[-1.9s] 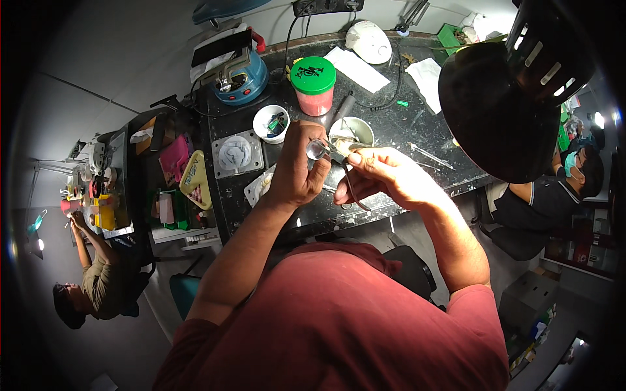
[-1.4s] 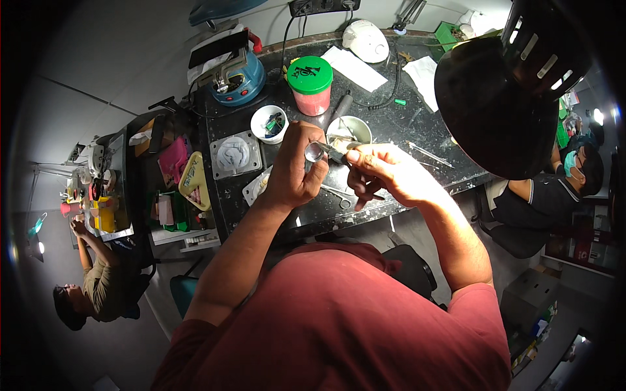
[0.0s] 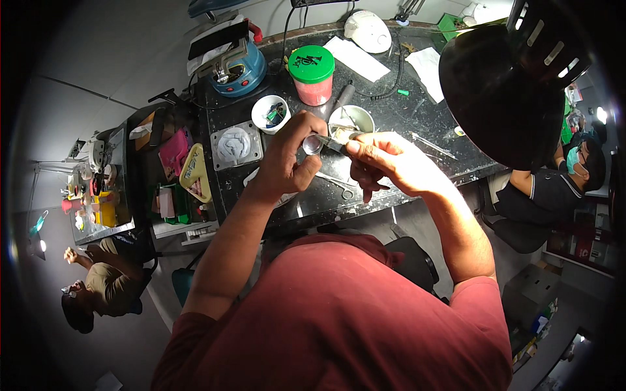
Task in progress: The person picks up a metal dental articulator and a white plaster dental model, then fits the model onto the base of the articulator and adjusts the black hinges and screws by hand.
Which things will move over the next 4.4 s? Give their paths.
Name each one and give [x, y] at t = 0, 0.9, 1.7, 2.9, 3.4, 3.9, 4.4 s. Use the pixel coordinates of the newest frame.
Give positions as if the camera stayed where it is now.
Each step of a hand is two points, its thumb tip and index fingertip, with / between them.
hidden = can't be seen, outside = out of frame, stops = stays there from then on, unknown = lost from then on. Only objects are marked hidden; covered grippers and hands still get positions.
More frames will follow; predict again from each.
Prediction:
left hand: [320, 155]/[320, 136] [323, 149]/[321, 132] [314, 153]/[318, 136] [319, 155]/[319, 140] [337, 146]/[321, 125] [337, 147]/[322, 130] [333, 152]/[319, 134]

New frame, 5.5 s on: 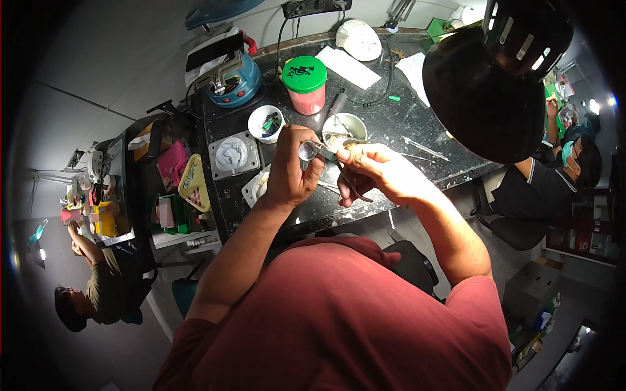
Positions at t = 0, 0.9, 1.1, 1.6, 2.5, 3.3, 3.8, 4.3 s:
left hand: [325, 156]/[312, 137] [320, 161]/[311, 146] [320, 163]/[311, 149] [316, 166]/[312, 154] [314, 168]/[310, 156] [327, 155]/[313, 133] stops
right hand: [343, 149]/[345, 175] [343, 152]/[349, 179] [343, 155]/[352, 181] [345, 154]/[354, 180] [343, 154]/[358, 180] [344, 148]/[342, 175] [343, 147]/[352, 176] [344, 145]/[344, 175]

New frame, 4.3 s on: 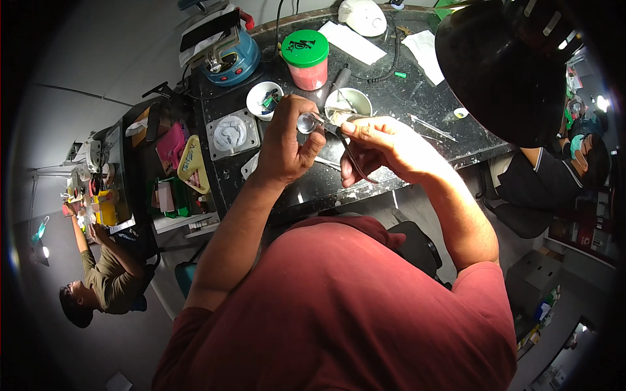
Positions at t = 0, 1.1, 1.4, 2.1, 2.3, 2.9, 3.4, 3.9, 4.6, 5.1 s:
left hand: [330, 133]/[312, 111] [326, 131]/[313, 113] [323, 133]/[312, 117] [316, 138]/[314, 122] [321, 135]/[313, 125] [328, 130]/[316, 113] [324, 129]/[312, 117] [325, 123]/[317, 105] stops
right hand: [348, 120]/[348, 153] [349, 121]/[354, 151] [347, 122]/[356, 153] [348, 123]/[358, 154] [348, 124]/[361, 154] [351, 119]/[353, 150] stops

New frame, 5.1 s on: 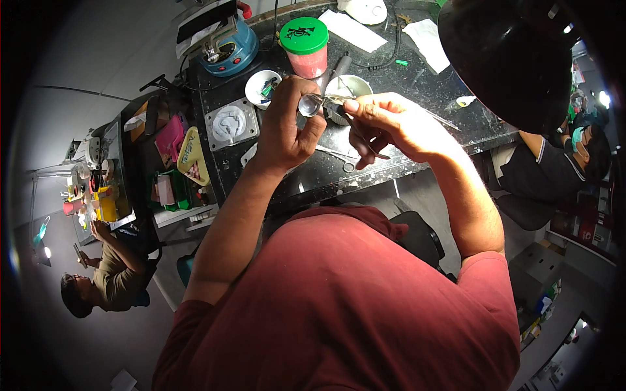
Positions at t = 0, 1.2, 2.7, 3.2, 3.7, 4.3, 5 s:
left hand: [322, 112]/[315, 94] [322, 120]/[320, 97] [316, 119]/[315, 106] [315, 118]/[315, 108] [330, 111]/[318, 87] [316, 116]/[316, 96] [311, 118]/[315, 100]
right hand: [353, 101]/[356, 132] [353, 103]/[366, 135] [353, 105]/[364, 137] [350, 107]/[367, 139] [351, 104]/[354, 135] [351, 101]/[362, 135] [352, 104]/[360, 134]

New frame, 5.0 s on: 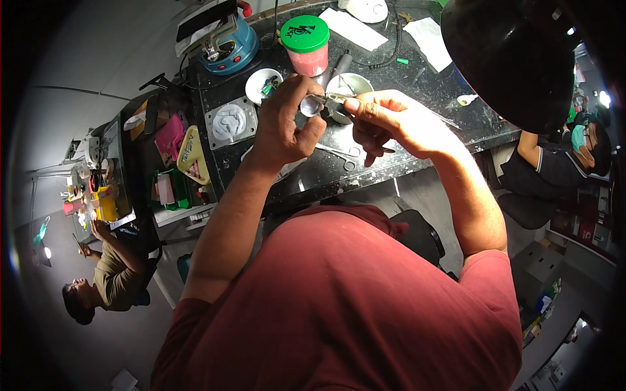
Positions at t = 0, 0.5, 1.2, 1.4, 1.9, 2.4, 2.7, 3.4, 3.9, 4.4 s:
left hand: [312, 117]/[316, 98] [309, 117]/[315, 106] [312, 122]/[315, 108] [312, 121]/[316, 108] [321, 104]/[316, 89] [315, 108]/[313, 96] [314, 113]/[316, 97] [309, 121]/[315, 101] [328, 107]/[313, 88] [323, 110]/[314, 94]

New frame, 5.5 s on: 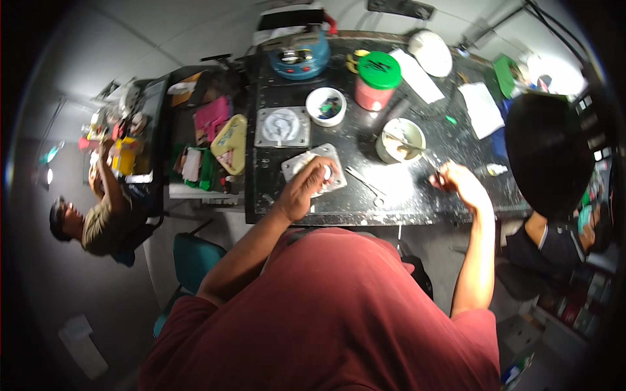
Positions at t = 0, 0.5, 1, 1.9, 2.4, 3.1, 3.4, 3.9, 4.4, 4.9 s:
small round clear cup: [326, 173] [292, 164] [215, 107] [224, 75] [228, 85] hidden hidden hidden hidden hidden
black metal screw press: [208, 88] [208, 88] [208, 88] [208, 88] [202, 90] [164, 107] [187, 155] [252, 191] [273, 184] [278, 176]
metal flask half with cream plaster dental mold: [313, 171] [313, 171] [313, 171] [307, 169] [308, 173] [308, 175] [308, 157] [305, 148] stops
metal flask half with bluish-white plaster mold: [283, 127] [283, 127] [283, 127] [283, 127] [283, 127] [283, 127] [280, 123] [267, 120] stops
left hand: [321, 168]/[336, 174] [278, 163]/[296, 164] [213, 93]/[220, 96] [231, 79]/[233, 84] [208, 84]/[207, 82] [137, 117]/[148, 111] [164, 164]/[176, 161] [241, 201]/[244, 198] [256, 176]/[257, 180] [272, 213]/[269, 203]
right hand: [442, 170]/[443, 183] [428, 177]/[435, 174] [423, 180]/[430, 169] [329, 186]/[330, 165] [319, 203]/[325, 175] [319, 201]/[313, 155] [313, 183]/[315, 136] [316, 181]/[317, 129] [285, 206]/[289, 177] [282, 196]/[291, 168]

